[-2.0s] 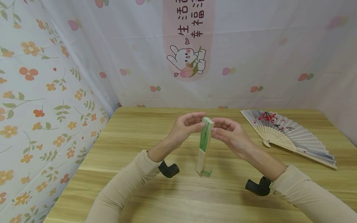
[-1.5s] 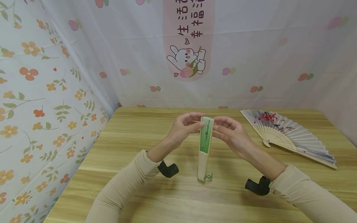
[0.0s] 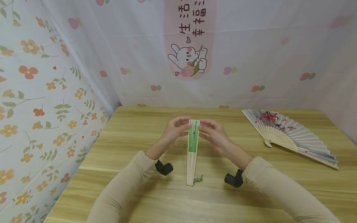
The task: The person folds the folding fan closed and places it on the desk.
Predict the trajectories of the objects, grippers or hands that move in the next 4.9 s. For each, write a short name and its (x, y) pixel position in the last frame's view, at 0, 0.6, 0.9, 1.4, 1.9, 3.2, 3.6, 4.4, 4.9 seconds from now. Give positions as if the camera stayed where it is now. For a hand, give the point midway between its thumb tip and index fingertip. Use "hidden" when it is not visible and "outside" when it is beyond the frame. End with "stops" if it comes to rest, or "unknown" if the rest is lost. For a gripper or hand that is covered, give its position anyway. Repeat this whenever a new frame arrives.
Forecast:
left hand: (192, 121) (189, 123) (186, 125) (186, 128) stops
right hand: (201, 124) (196, 125) (194, 127) (193, 128) (194, 129) (193, 132) (193, 132) (195, 131) (198, 131)

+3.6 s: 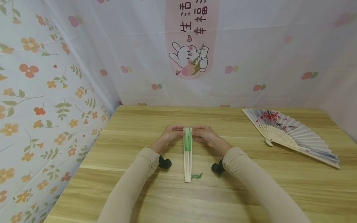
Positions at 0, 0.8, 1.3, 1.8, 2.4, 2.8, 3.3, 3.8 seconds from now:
left hand: (186, 130) (186, 130) (187, 129) (192, 127) (210, 133) (225, 139) (246, 150) (263, 143)
right hand: (194, 131) (196, 131) (199, 130) (209, 128) (229, 128) (253, 121) (285, 122) (312, 133)

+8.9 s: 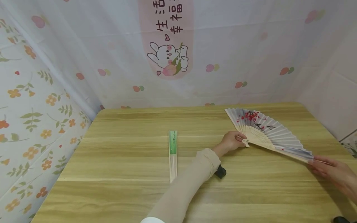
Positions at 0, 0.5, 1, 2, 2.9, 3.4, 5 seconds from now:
white fan with red blossoms: (264, 131) (264, 132) (263, 135) (261, 140) (259, 144) (258, 146) hidden
left hand: (249, 143) (248, 145) (246, 147) (242, 153) (239, 157) (239, 160) (226, 124)

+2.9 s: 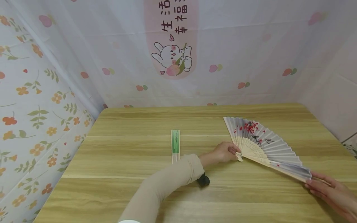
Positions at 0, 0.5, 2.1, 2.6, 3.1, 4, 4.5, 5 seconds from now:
white fan with red blossoms: (261, 144) (260, 146) hidden (260, 147) (260, 147) (260, 148) (258, 149) (256, 150)
left hand: (242, 157) (241, 160) (228, 124) (227, 123) (228, 123) (228, 124) (225, 126) (222, 128)

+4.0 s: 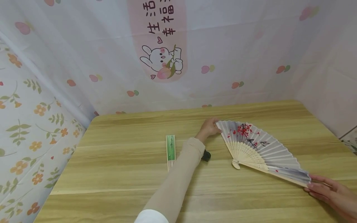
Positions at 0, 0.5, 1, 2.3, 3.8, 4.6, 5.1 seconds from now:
white fan with red blossoms: (257, 149) (255, 151) (253, 152) (253, 154) (254, 158) stops
left hand: (224, 126) (221, 128) (218, 130) (216, 135) (217, 132) stops
right hand: (313, 182) (311, 182) (308, 181) (314, 180) (316, 182) (320, 182) (323, 177)

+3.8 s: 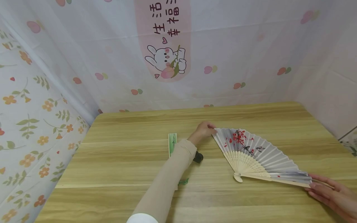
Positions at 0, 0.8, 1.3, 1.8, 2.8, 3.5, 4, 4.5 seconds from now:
white fan with red blossoms: (254, 157) (255, 158) (255, 157) (254, 157) (246, 152) (239, 146) (230, 144) (219, 139)
left hand: (218, 131) (218, 132) (217, 131) (216, 135) (203, 135) (193, 134) (184, 134) (174, 134)
right hand: (314, 181) (319, 181) (321, 176) (321, 174) (312, 167) (305, 158) (293, 155) (279, 147)

